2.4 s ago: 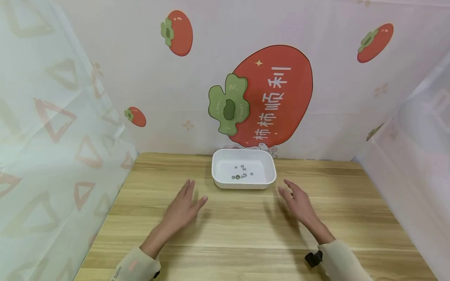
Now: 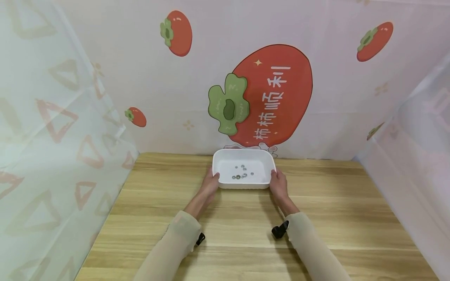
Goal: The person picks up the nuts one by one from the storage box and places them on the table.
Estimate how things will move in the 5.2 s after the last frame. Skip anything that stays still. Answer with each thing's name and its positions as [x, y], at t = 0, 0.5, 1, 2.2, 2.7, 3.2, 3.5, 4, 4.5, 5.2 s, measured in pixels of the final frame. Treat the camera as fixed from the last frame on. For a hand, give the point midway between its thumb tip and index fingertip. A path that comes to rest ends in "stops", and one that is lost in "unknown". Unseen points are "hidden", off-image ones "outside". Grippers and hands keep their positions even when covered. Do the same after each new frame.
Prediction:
white plastic storage box: [244, 169] [244, 171] [243, 175] [243, 198] [242, 204] stops
small silver nut: [233, 177] [233, 179] [233, 185] [231, 208] [230, 213] stops
large dark metal nut: [238, 177] [238, 179] [238, 184] [236, 208] [235, 213] stops
left hand: [213, 169] [213, 170] [211, 175] [208, 201] [208, 206] [207, 207] [206, 206] [202, 198] [211, 194] [223, 203]
right hand: [270, 168] [271, 171] [272, 178] [272, 201] [271, 206] [271, 206] [273, 203] [270, 201] [264, 202] [263, 202]

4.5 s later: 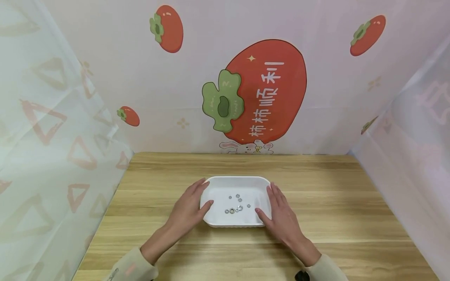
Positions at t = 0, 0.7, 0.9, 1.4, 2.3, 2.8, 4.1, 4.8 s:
small silver nut: [226, 212] [226, 212] [226, 212] [226, 212] [226, 210] [227, 210] hidden [230, 200]
left hand: [207, 193] [219, 202] [220, 203] [222, 206] [219, 212] [221, 213] [221, 211] [227, 202]

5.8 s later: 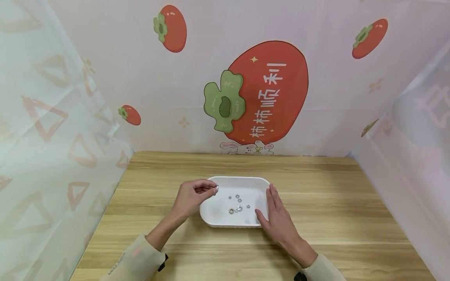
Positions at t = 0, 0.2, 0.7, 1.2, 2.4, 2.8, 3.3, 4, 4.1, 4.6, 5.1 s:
small silver nut: [217, 188] [210, 186] [194, 181] [179, 178] [146, 177] [142, 182] [143, 187] hidden hidden hidden hidden
left hand: [214, 191] [207, 189] [190, 183] [176, 180] [141, 179] [137, 182] [137, 188] [131, 199] stops

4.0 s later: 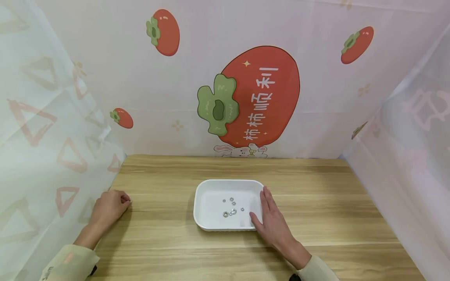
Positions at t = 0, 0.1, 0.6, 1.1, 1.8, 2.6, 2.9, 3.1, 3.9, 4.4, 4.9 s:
left hand: [124, 203] [123, 204] [121, 205] [122, 204] [134, 194] [168, 187] [178, 188] [185, 189] [211, 201] [219, 211] [218, 215]

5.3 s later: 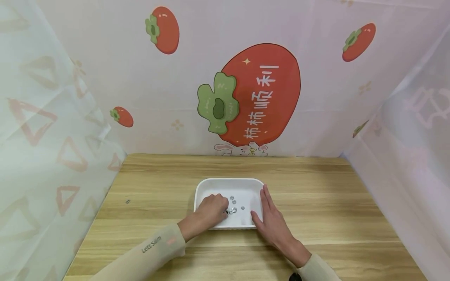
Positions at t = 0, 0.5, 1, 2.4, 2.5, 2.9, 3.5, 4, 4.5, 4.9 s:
large dark metal nut: [226, 212] [227, 211] [226, 212] [218, 197] [217, 196] [209, 194] [195, 194] [179, 194] [165, 193] [154, 191]
left hand: [220, 215] [219, 213] [218, 212] [214, 201] [212, 200] [205, 198] [190, 199] [176, 199] [162, 196] [150, 194]

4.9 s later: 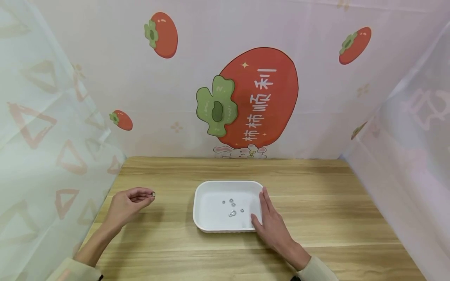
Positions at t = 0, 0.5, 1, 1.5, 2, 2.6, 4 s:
large dark metal nut: [153, 194] [144, 194] [138, 197] [137, 202] [139, 205] [140, 206] hidden
left hand: [149, 197] [140, 196] [133, 200] [132, 205] [133, 208] [134, 208] [143, 199]

